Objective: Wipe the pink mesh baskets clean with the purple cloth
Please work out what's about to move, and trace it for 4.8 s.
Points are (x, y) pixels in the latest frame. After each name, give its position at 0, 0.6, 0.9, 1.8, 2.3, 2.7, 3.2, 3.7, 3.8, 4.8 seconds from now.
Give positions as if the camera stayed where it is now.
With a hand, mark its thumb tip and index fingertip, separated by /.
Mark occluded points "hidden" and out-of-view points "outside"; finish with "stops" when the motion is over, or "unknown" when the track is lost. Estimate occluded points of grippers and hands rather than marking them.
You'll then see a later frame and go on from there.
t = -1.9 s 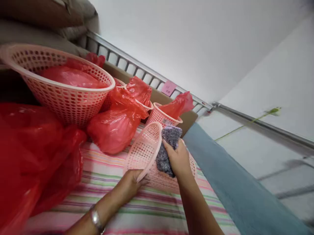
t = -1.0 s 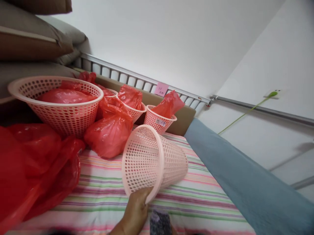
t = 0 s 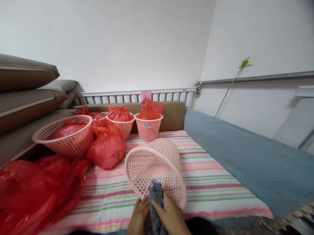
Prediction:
empty pink mesh basket: (157, 172) (174, 178) (164, 179) (151, 169) (149, 165) (148, 165) (144, 170) (144, 165) (144, 165) (141, 162)
purple cloth: (156, 205) (162, 198) (143, 180) (146, 169) (140, 171) (147, 163) (138, 175) (144, 161) (142, 161) (141, 163)
left hand: (148, 215)/(152, 203) (146, 187)/(147, 186) (134, 180)/(134, 178) (128, 176)/(130, 172) (127, 175)/(129, 175) (127, 175)/(130, 174) (123, 172)/(129, 173) (123, 172)/(127, 170) (122, 172)/(127, 170) (122, 174)/(124, 170)
right hand: (156, 201)/(155, 190) (162, 192)/(162, 182) (148, 188)/(145, 176) (146, 173)/(147, 166) (141, 172)/(142, 165) (148, 164)/(149, 159) (140, 177)/(140, 168) (146, 161)/(146, 158) (144, 164)/(145, 160) (143, 161)/(143, 158)

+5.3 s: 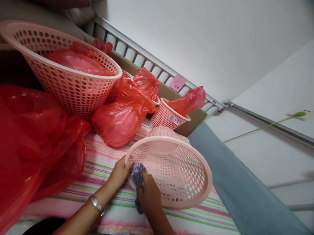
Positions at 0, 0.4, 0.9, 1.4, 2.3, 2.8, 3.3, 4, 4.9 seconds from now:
purple cloth: (138, 180) (139, 172) (140, 164) (147, 151) (137, 171) (148, 149) (134, 177) (152, 149) (147, 156)
left hand: (134, 159)/(136, 157) (138, 169)/(140, 162) (134, 160)/(136, 160) (136, 161)/(139, 161) stops
right hand: (144, 186)/(141, 171) (152, 149)/(152, 149) (144, 173)/(141, 165) (152, 153)/(150, 148) (145, 178)/(141, 168) (152, 148)/(151, 144) (142, 188)/(137, 174) (156, 149)/(155, 147) (151, 155)/(150, 152)

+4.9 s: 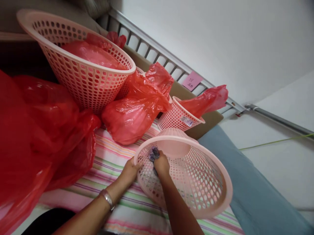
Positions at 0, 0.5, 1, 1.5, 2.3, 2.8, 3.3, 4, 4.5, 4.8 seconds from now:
empty pink mesh basket: (181, 172) (180, 167) (177, 169) (181, 165) (178, 170) (180, 164) (178, 170) (182, 167) (179, 171) (182, 170)
purple cloth: (155, 156) (157, 146) (141, 174) (158, 144) (148, 161) (156, 145) (142, 173) (157, 147) (144, 176) (157, 149)
right hand: (159, 155)/(158, 152) (161, 149)/(160, 145) (150, 180)/(145, 170) (161, 146)/(160, 143) (154, 166)/(151, 159) (160, 146)/(159, 143) (149, 181)/(144, 173) (161, 149)/(160, 146) (153, 184)/(146, 175) (161, 149)/(160, 146)

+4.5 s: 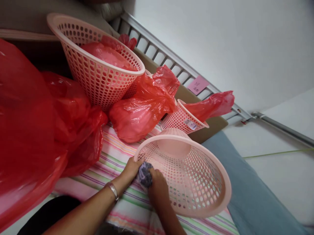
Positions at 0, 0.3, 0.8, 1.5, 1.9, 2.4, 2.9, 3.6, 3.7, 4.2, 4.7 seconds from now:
empty pink mesh basket: (181, 172) (184, 170) (182, 171) (182, 168) (181, 167) (178, 170) (184, 166) (179, 171) (181, 172) (183, 167) (185, 180)
purple cloth: (145, 174) (159, 149) (156, 152) (158, 147) (157, 146) (144, 171) (159, 147) (144, 173) (154, 158) (159, 147) (146, 180)
left hand: (147, 158)/(146, 159) (150, 161)/(150, 162) (146, 156)/(146, 152) (148, 159)/(148, 157) (146, 156)/(146, 151) (144, 156)/(144, 153) (148, 157)/(148, 153) (145, 157)/(146, 154) (147, 159)/(147, 156) (147, 155)/(147, 151) (148, 163)/(148, 162)
right hand: (154, 182)/(148, 173) (163, 150)/(162, 147) (161, 155)/(159, 151) (161, 149)/(161, 146) (161, 149)/(160, 145) (152, 175)/(147, 169) (162, 146)/(162, 142) (152, 179)/(147, 171) (159, 162)/(157, 157) (162, 149)/(161, 145) (155, 190)/(148, 180)

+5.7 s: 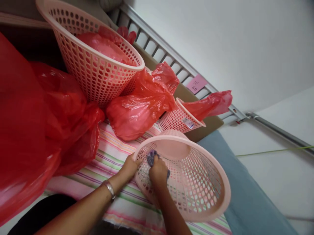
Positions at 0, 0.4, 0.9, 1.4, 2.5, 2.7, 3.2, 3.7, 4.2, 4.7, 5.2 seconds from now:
empty pink mesh basket: (181, 174) (179, 174) (183, 173) (180, 174) (179, 169) (180, 174) (183, 172) (178, 172) (181, 173) (180, 168) (176, 170)
purple cloth: (153, 159) (144, 174) (159, 150) (144, 174) (147, 163) (142, 177) (158, 147) (150, 158) (154, 152) (155, 146) (140, 177)
left hand: (145, 159)/(146, 155) (145, 160)/(146, 156) (146, 163)/(149, 157) (145, 156)/(146, 155) (144, 159)/(145, 158) (145, 160)/(145, 159) (146, 161)/(147, 160) (143, 155)/(144, 153) (145, 158)/(146, 154) (145, 159)/(146, 157) (145, 152)/(144, 149)
right hand: (157, 165)/(155, 159) (153, 181)/(148, 172) (163, 150)/(162, 148) (151, 180)/(146, 173) (152, 169)/(149, 164) (150, 185)/(143, 179) (162, 148)/(162, 147) (155, 165)/(152, 159) (158, 157)/(157, 152) (159, 151)/(158, 146) (149, 184)/(142, 178)

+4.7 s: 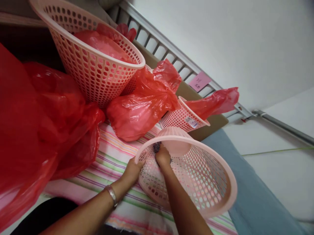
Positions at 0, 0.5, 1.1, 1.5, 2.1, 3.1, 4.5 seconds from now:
purple cloth: (158, 147) (142, 179) (158, 148) (146, 169) (160, 148) (153, 152) (158, 146)
left hand: (147, 161)/(147, 159) (146, 154)/(146, 150) (147, 159)/(149, 155) (145, 158)/(146, 156) (149, 160)/(149, 158) (145, 157)/(146, 154) (148, 159)/(148, 159)
right hand: (161, 152)/(160, 147) (151, 187)/(144, 181) (162, 149)/(162, 145) (153, 177)/(148, 170) (163, 149)/(162, 146) (158, 156)/(156, 150) (162, 148)/(161, 144)

